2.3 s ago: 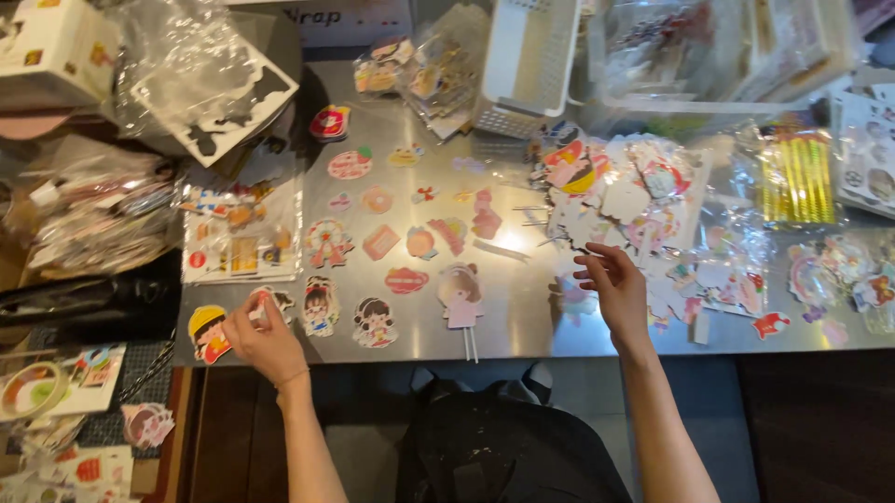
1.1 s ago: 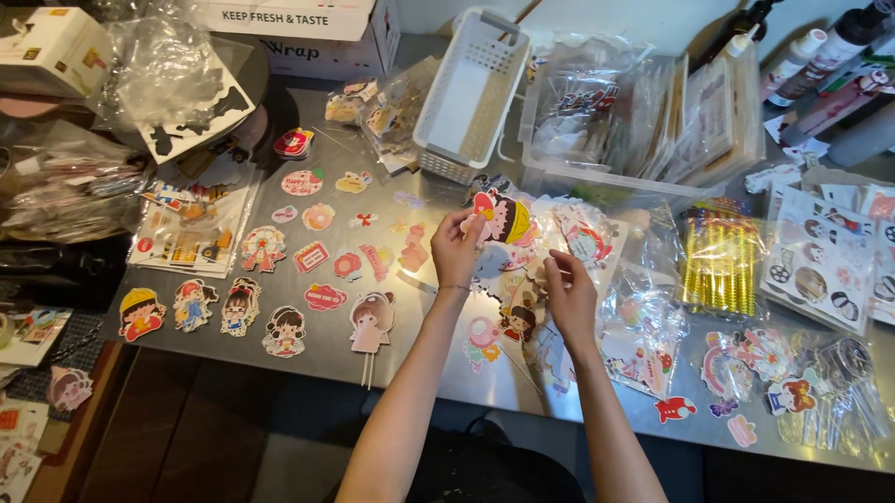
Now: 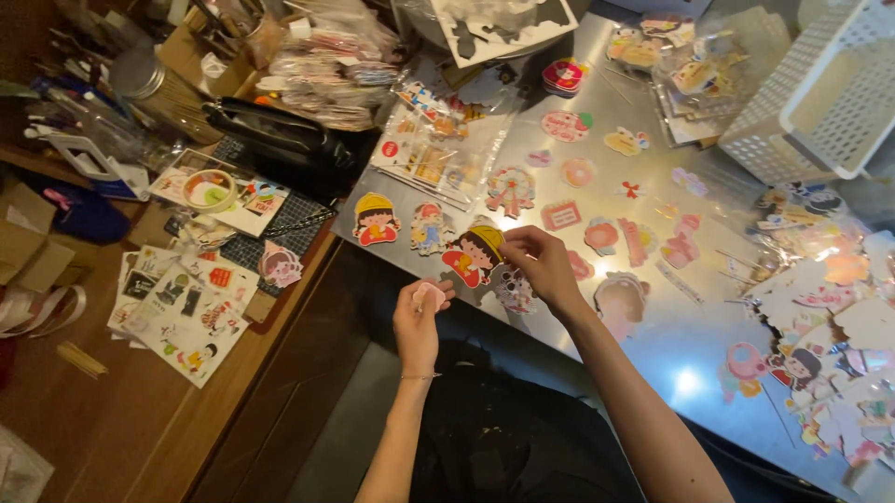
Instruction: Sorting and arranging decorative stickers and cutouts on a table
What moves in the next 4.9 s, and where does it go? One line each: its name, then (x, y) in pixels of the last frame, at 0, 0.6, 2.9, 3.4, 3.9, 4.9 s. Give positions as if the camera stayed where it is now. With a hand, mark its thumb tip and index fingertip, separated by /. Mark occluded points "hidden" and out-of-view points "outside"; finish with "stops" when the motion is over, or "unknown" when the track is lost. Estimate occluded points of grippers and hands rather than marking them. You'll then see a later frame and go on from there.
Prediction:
yellow-hat girl cutout: (474, 256) (367, 220) (375, 209) stops
small pale pink cutout: (428, 296) (335, 244) (798, 327) outside (792, 331) (750, 354)
left hand: (433, 291)/(434, 281) (353, 228)/(351, 235) unknown
right hand: (495, 249)/(501, 237) (422, 229)/(428, 214) (818, 340)/(812, 336) outside (813, 343)/(812, 335) (785, 394)/(785, 372)

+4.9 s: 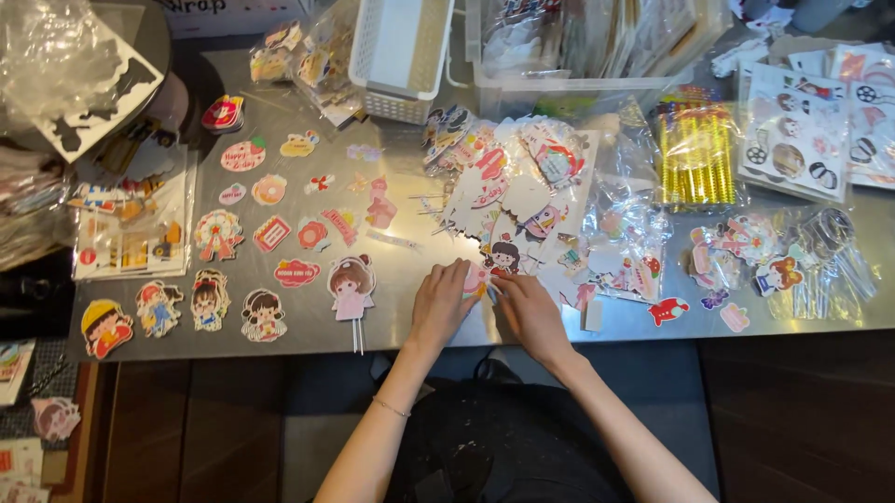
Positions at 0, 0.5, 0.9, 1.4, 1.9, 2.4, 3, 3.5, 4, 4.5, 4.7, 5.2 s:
round red cutout with white face: hidden hidden hidden (551, 175) (337, 257) (224, 125) (221, 116) stops
small pale paper topper: hidden hidden hidden hidden hidden hidden hidden hidden (450, 225) (453, 239) (477, 256) (696, 267)
left hand: (476, 298)/(467, 263) (455, 280)/(459, 271) (447, 315)/(456, 296) (457, 247)/(464, 234) (331, 266)/(323, 255) (215, 134)/(206, 129) (219, 128)/(207, 127) (468, 218)/(454, 193) (442, 209)/(445, 203) (446, 232)/(444, 228) (467, 249)/(462, 245) (444, 211)/(447, 179)
right hand: (507, 297)/(496, 280) (519, 293)/(514, 277) (527, 254)/(522, 243) (551, 178)/(553, 173) (340, 256)/(346, 242) (244, 222)/(260, 211) (449, 237)/(455, 226) (571, 244)/(563, 232) (494, 224)/(491, 216) (515, 238)/(522, 231) (505, 248)/(514, 234) (691, 276)/(699, 274)

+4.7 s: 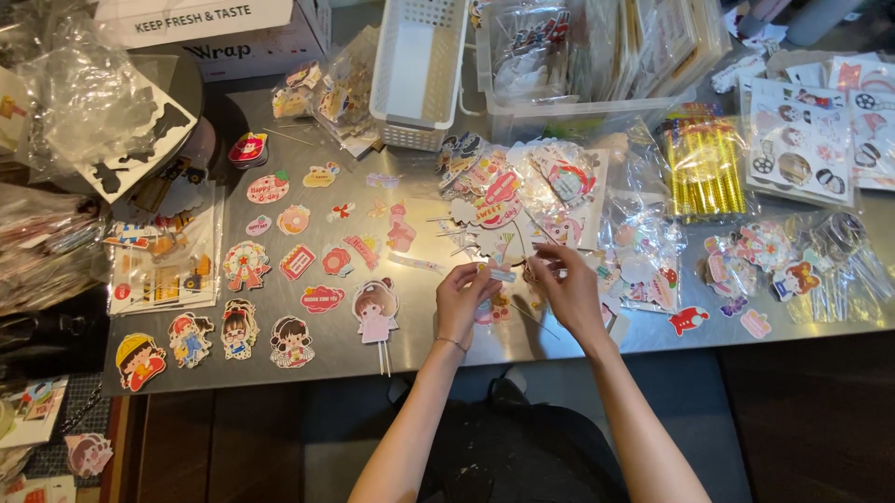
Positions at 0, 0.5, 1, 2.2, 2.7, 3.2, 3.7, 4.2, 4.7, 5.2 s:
small pale paper topper: (499, 274) (718, 277) hidden hidden hidden hidden hidden hidden hidden hidden
red starburst text cutout: hidden hidden (481, 226) (696, 292) stops
pink-red oval text cutout: (501, 187) (501, 187) (501, 187) (501, 187) (495, 195) (468, 248) (319, 283) (307, 296) (312, 296) (316, 297)
Happy B-day strawberry cutout: hidden hidden hidden hidden hidden hidden (300, 296) (219, 311) (271, 294) (386, 208)
SWEET strawberry cutout: (495, 214) (495, 214) hidden (493, 216) (427, 246) (355, 278) (274, 315) (198, 322) (276, 314) (175, 331)
left hand: (490, 267)/(484, 264) (463, 231)/(466, 201) (481, 236)/(475, 226) (494, 231)/(484, 199) (488, 213)/(494, 200) (429, 264)/(420, 233) (262, 317)/(277, 311) (180, 322)/(193, 310) (264, 311)/(263, 297) (167, 338)/(161, 333)
right hand: (528, 265)/(536, 251) (713, 286)/(722, 284) (663, 246)/(657, 238) (723, 293)/(745, 292) (530, 225)/(525, 220) (471, 238)/(482, 224) (325, 269)/(333, 263) (311, 288)/(311, 278) (283, 294)/(298, 285) (392, 217)/(407, 212)

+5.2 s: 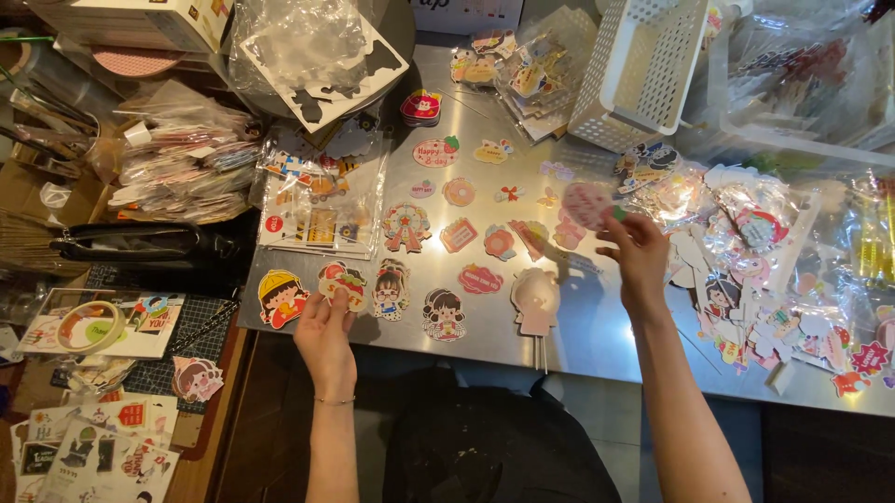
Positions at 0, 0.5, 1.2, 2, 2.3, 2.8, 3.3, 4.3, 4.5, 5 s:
Happy B-day strawberry cutout: (590, 205) (440, 157) stops
SWEET strawberry cutout: (343, 285) (383, 278) (475, 290) (601, 281) (591, 321) stops
round pink topper on a stick: (655, 324) (655, 324) (655, 324) (655, 324) (655, 324) (655, 324) (667, 333) hidden hidden (753, 356)
black-haired girl in red cutout: (720, 298) (720, 298) (720, 298) (720, 298) (720, 298) (720, 298) (720, 298) (720, 298) (723, 305) (817, 297)
left hand: (343, 292)/(334, 285) (377, 276)/(369, 278) (473, 290)/(463, 280) (440, 287)/(438, 280) (517, 297)/(521, 291) (630, 333)/(636, 325) (677, 386)/(676, 356) (705, 315)/(718, 288) (706, 318)/(714, 297) (728, 336)/(736, 318)
right hand: (599, 217)/(608, 214) (454, 157)/(466, 153) (493, 304)/(496, 291) (610, 287)/(618, 283) (602, 334)/(612, 332) (688, 350)/(693, 342) (745, 335)/(748, 337) (731, 289)/(737, 294) (726, 293)/(731, 296) (819, 298)/(830, 287)

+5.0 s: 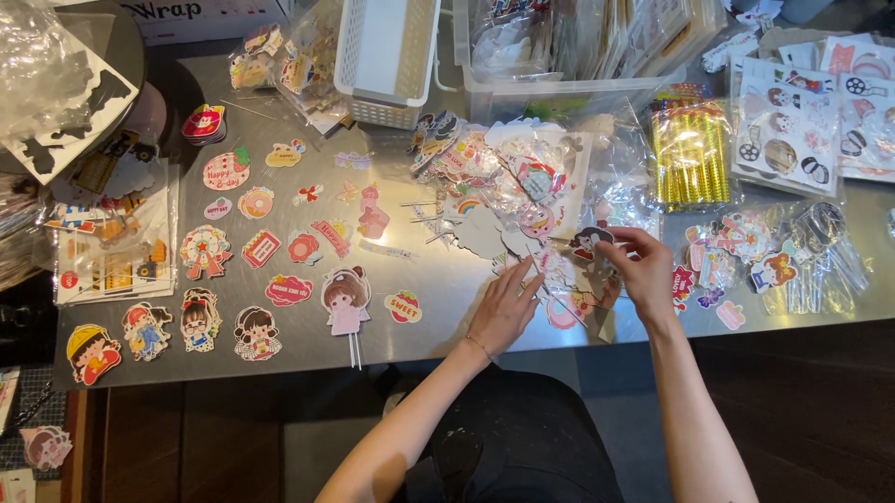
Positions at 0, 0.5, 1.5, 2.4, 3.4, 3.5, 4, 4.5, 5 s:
black-haired girl in red cutout: (590, 246) (620, 203) (446, 320) stops
yellow-hat girl cutout: hidden hidden hidden hidden (298, 331) (263, 329) (183, 308) (122, 357) (346, 309)
left hand: (537, 298)/(540, 279) (527, 299)/(530, 283) (427, 300)/(429, 294) (483, 250)/(463, 235) (271, 355)/(258, 340) (239, 350)/(228, 338) (167, 327)/(156, 318) (101, 383)/(99, 371) (287, 345)/(294, 339)
right hand: (599, 246)/(608, 232) (632, 213)/(638, 211) (485, 274)/(493, 268) (513, 285)/(500, 274) (325, 322)/(330, 312) (286, 322)/(292, 310) (216, 307)/(223, 300) (174, 325)/(180, 320) (355, 310)/(367, 304)

